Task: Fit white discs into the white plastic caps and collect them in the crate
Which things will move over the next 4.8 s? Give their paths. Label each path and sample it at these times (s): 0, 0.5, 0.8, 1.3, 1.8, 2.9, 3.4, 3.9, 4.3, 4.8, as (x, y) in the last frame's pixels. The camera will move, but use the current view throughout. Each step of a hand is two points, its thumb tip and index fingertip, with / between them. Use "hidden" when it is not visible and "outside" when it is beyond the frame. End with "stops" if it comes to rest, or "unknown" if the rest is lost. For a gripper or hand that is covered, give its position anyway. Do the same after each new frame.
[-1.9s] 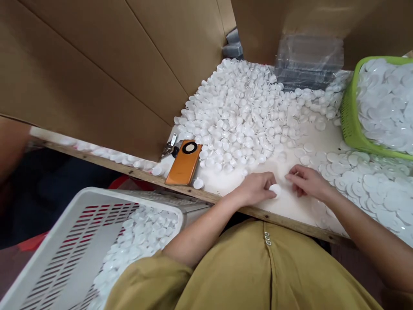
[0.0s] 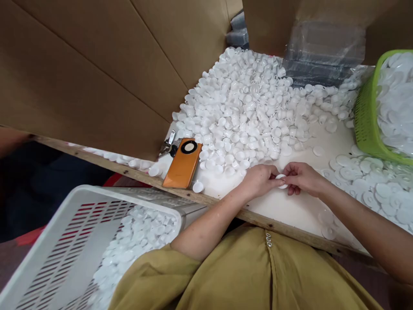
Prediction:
white disc: (282, 181) (281, 181) (282, 181) (285, 181) (280, 182) (283, 183) (265, 185) hidden hidden hidden
left hand: (284, 182)/(278, 180) (283, 184)/(276, 183) (283, 186)/(279, 183) (281, 185)/(278, 183) (282, 189)/(278, 184) (284, 184)/(277, 178) (261, 187)/(262, 184) unknown
right hand: (278, 181)/(285, 177) (278, 180)/(285, 178) (278, 180)/(286, 180) (282, 180)/(290, 179) (277, 181)/(286, 178) (277, 178)/(287, 177) (307, 138)/(303, 135) (311, 165)/(307, 164) (318, 142)/(311, 138) (313, 164)/(307, 155)

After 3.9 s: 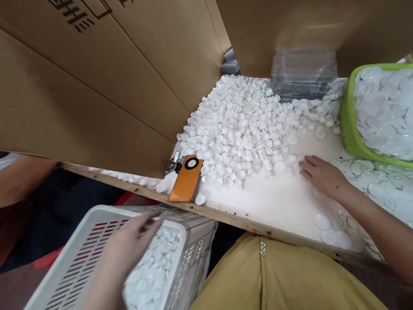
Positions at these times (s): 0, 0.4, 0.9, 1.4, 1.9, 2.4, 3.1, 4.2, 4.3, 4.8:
white disc: hidden hidden hidden hidden hidden (274, 190) (273, 193) (209, 223) (155, 248) hidden
right hand: (304, 171)/(301, 170) (308, 149)/(302, 146) (307, 170)/(301, 162) (282, 171)/(280, 169) (291, 181)/(292, 175) (271, 190)/(276, 187) (268, 193)/(276, 189) (308, 173)/(306, 172) (318, 174)/(313, 169) (320, 172)/(318, 172)

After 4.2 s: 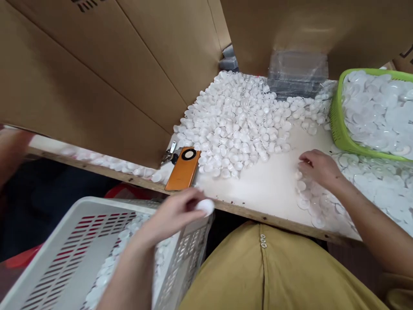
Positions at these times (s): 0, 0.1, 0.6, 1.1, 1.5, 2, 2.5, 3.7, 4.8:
white disc: (205, 208) (150, 233) hidden hidden hidden hidden hidden hidden hidden
white disc: hidden hidden hidden (294, 172) (268, 185) (267, 185) (266, 190) hidden hidden
left hand: (208, 212)/(203, 208) (159, 235)/(153, 232) (255, 163)/(261, 160) (272, 185)/(272, 177) (270, 189)/(267, 184) (266, 193)/(267, 186) (268, 191)/(264, 188) (138, 238)/(134, 234) (271, 190)/(268, 185)
right hand: (299, 164)/(297, 163) (309, 165)/(304, 161) (310, 164)/(308, 164) (294, 170)/(294, 167) (266, 183)/(271, 182) (261, 182)/(270, 181) (263, 187)/(270, 186) (290, 172)/(292, 167) (272, 183)/(274, 184)

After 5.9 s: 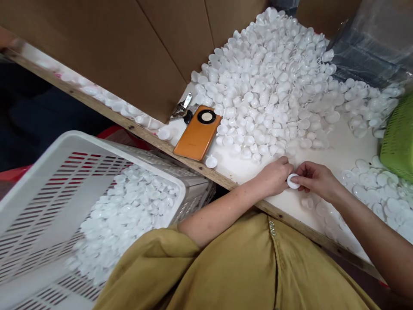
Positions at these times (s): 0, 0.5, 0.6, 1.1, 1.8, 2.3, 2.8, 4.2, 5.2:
left hand: (295, 183)/(290, 179) (294, 183)/(289, 181) (293, 183)/(290, 180) (294, 185)/(289, 181) (291, 189)/(289, 180) (120, 198)/(101, 194) (289, 188)/(298, 172) (296, 185)/(291, 181) (298, 188)/(299, 180)
right hand: (290, 178)/(298, 177) (291, 177)/(298, 178) (291, 177)/(299, 178) (288, 179)/(298, 180) (293, 174)/(297, 177) (317, 154)/(316, 150) (316, 149)/(314, 151) (294, 181)/(301, 181) (292, 181)/(300, 180)

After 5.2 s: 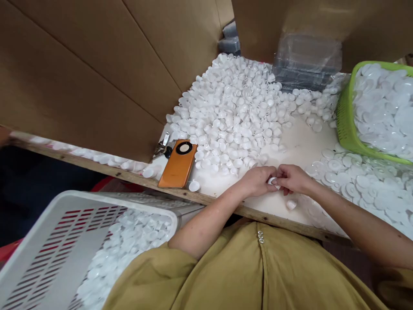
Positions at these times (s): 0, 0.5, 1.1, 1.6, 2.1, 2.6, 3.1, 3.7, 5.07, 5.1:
white disc: hidden hidden hidden (277, 183) (268, 183) (267, 183) hidden hidden hidden hidden
white disc: hidden hidden hidden hidden hidden hidden hidden (300, 172) (268, 179) (268, 179)
left hand: (277, 190)/(276, 183) (151, 228)/(147, 222) (259, 179)/(260, 171) (269, 188)/(269, 182) (269, 192)/(267, 184) (269, 187)/(265, 183) (156, 210)/(153, 208) (269, 178)/(272, 172) (268, 182)/(264, 179) (268, 182)/(264, 179)
right hand: (270, 185)/(277, 182) (319, 172)/(312, 168) (316, 169)/(313, 167) (272, 183)/(279, 181) (264, 184)/(273, 180) (264, 183)/(270, 180) (318, 181)/(310, 174) (300, 171)/(301, 168) (264, 178)/(271, 175) (265, 178)/(271, 175)

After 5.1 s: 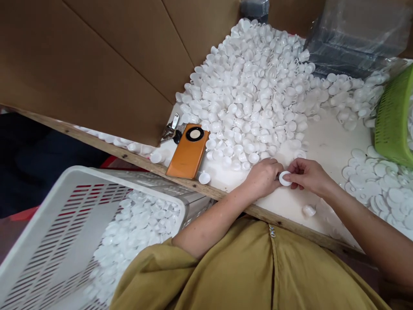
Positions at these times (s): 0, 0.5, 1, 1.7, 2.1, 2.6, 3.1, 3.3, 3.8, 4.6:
white disc: (285, 178) (284, 174) (172, 212) hidden hidden hidden hidden hidden hidden hidden
white disc: hidden hidden hidden (302, 157) (292, 175) (287, 182) (287, 183) (284, 182) (285, 185) hidden
left hand: (285, 181)/(281, 177) (287, 184)/(281, 175) (178, 216)/(172, 209) (279, 193)/(282, 176) (285, 186)/(285, 178) (287, 184)/(282, 180) (286, 185)/(283, 181) (285, 184)/(282, 182) (285, 187)/(279, 181) (288, 189)/(293, 181)
right hand: (283, 177)/(290, 174) (283, 178)/(291, 173) (309, 142)/(308, 148) (296, 164)/(298, 159) (295, 178)/(293, 178) (284, 180)/(288, 178) (284, 180)/(290, 180) (282, 180)/(289, 180) (281, 182)/(289, 180) (330, 196)/(332, 197)

